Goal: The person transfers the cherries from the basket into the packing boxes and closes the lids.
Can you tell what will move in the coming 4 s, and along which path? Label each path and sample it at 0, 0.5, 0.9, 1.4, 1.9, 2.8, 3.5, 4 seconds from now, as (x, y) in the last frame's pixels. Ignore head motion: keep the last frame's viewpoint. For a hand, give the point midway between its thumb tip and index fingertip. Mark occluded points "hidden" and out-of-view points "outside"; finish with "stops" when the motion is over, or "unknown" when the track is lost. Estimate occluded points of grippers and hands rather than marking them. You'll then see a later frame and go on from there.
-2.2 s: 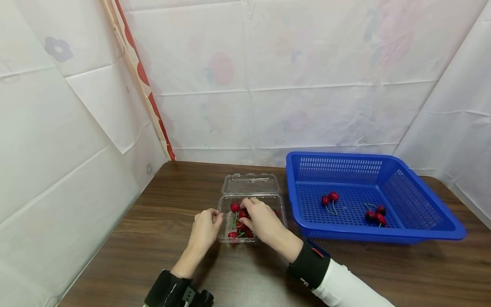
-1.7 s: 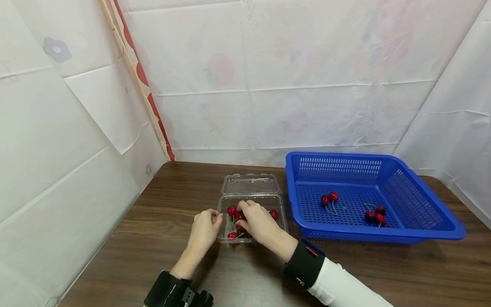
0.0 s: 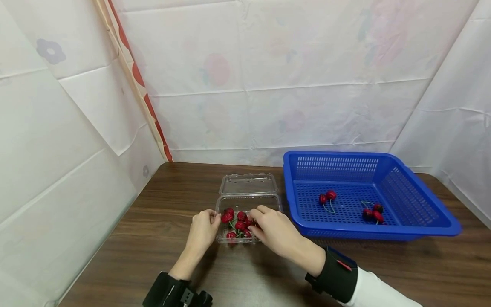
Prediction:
right hand: (243, 226) (254, 224) (270, 219) (288, 211) (305, 207) (312, 205) (315, 203) (315, 197)

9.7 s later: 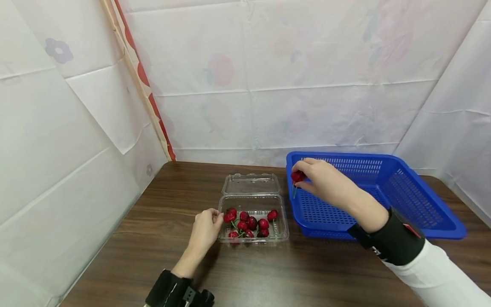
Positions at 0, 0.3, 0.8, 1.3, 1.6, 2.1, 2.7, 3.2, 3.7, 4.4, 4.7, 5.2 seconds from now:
pair of red cherries: hidden (287, 181) (271, 195) (265, 209) (264, 215) (263, 222) (263, 225) (264, 225) (268, 225) (271, 222) stops

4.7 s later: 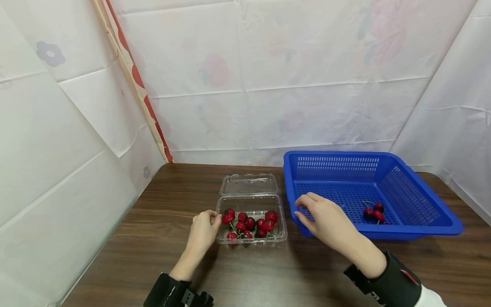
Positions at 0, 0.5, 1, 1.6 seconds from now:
right hand: (290, 213) (309, 207) (332, 201) (358, 198)

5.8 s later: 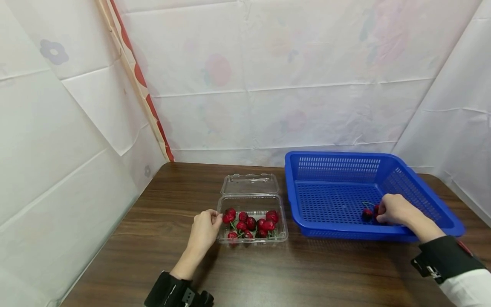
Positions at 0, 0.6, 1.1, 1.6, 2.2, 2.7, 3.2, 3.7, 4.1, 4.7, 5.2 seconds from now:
pair of red cherries: (381, 211) (387, 213) (385, 206) (376, 201) (357, 197) (339, 194) (321, 190) (297, 190) (280, 193) (260, 203) (256, 210)

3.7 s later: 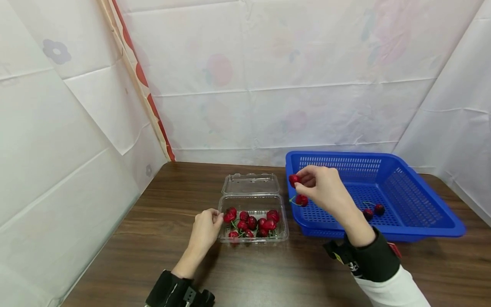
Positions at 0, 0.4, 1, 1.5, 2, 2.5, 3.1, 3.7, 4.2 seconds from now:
pair of red cherries: (298, 190) (281, 193) (261, 203) (257, 209) (256, 213) (255, 216) (255, 219) (255, 219) (258, 221)
right hand: (291, 184) (273, 188) (252, 198) (246, 204) (248, 210) (249, 215) (251, 220) (253, 219) (259, 219)

